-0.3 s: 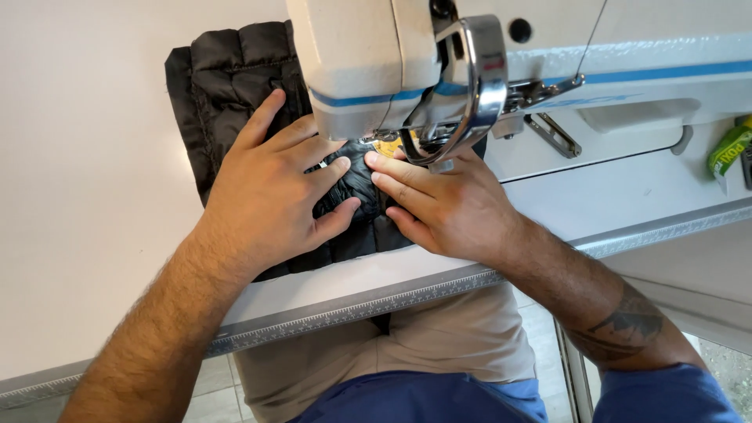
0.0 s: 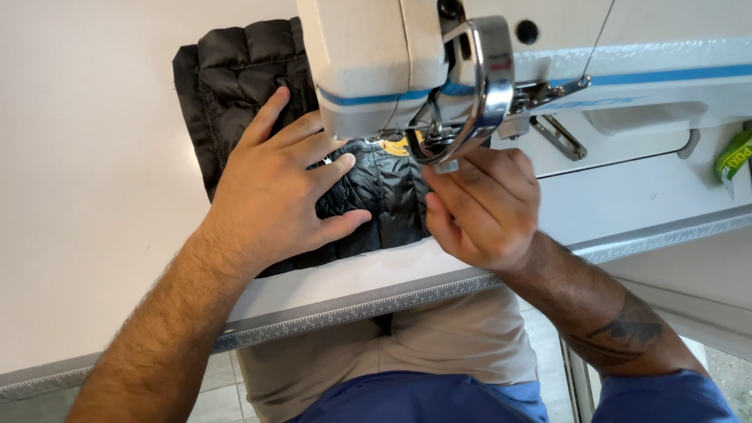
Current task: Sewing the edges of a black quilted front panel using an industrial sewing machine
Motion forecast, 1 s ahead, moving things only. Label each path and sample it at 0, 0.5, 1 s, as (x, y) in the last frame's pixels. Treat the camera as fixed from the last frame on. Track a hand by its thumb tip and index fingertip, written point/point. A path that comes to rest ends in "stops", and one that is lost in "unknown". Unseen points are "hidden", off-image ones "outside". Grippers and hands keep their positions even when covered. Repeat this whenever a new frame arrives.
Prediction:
right hand: (432, 192)/(427, 174) (435, 186)/(440, 168) (540, 219)/(535, 196)

